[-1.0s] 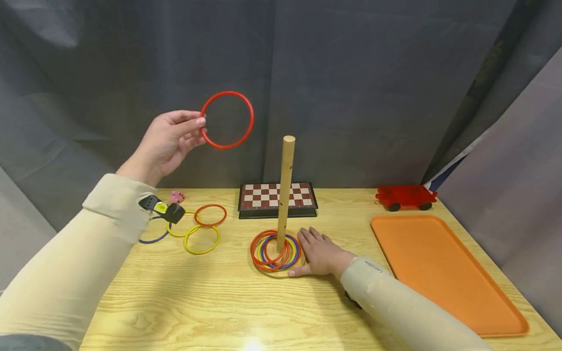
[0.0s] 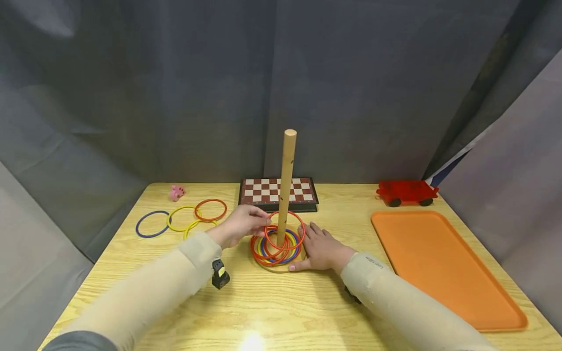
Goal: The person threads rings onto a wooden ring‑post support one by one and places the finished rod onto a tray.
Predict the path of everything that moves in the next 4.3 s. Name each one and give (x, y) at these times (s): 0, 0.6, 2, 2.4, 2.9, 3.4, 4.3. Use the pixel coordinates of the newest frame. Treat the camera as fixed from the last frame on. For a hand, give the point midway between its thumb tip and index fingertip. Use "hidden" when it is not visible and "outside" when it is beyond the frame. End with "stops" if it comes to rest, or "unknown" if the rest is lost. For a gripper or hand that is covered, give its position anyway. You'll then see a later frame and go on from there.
red plastic ring: (285, 230) (281, 245) (275, 249) stops
red plastic ring: (211, 210) (211, 210) (211, 210) (211, 210) (210, 206) (210, 185) (261, 113)
left hand: (279, 218) (273, 234) (207, 208) (209, 211) (206, 207) (204, 183) (249, 116)

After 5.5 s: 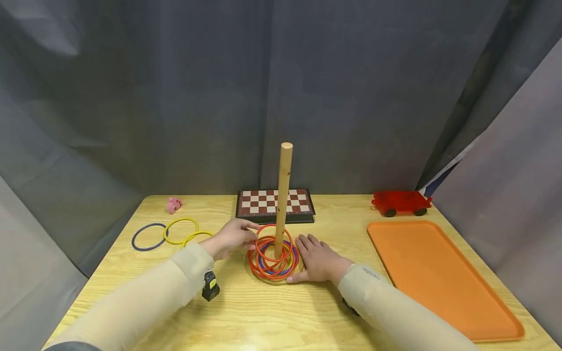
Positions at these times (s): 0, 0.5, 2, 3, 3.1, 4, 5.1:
red plastic ring: (274, 243) (274, 254) stops
yellow plastic ring: (199, 244) (199, 244) (199, 244) (201, 247) (201, 249) (195, 232) (269, 130)
left hand: (267, 229) (261, 233) (195, 234) (196, 242) (196, 242) (195, 222) (254, 131)

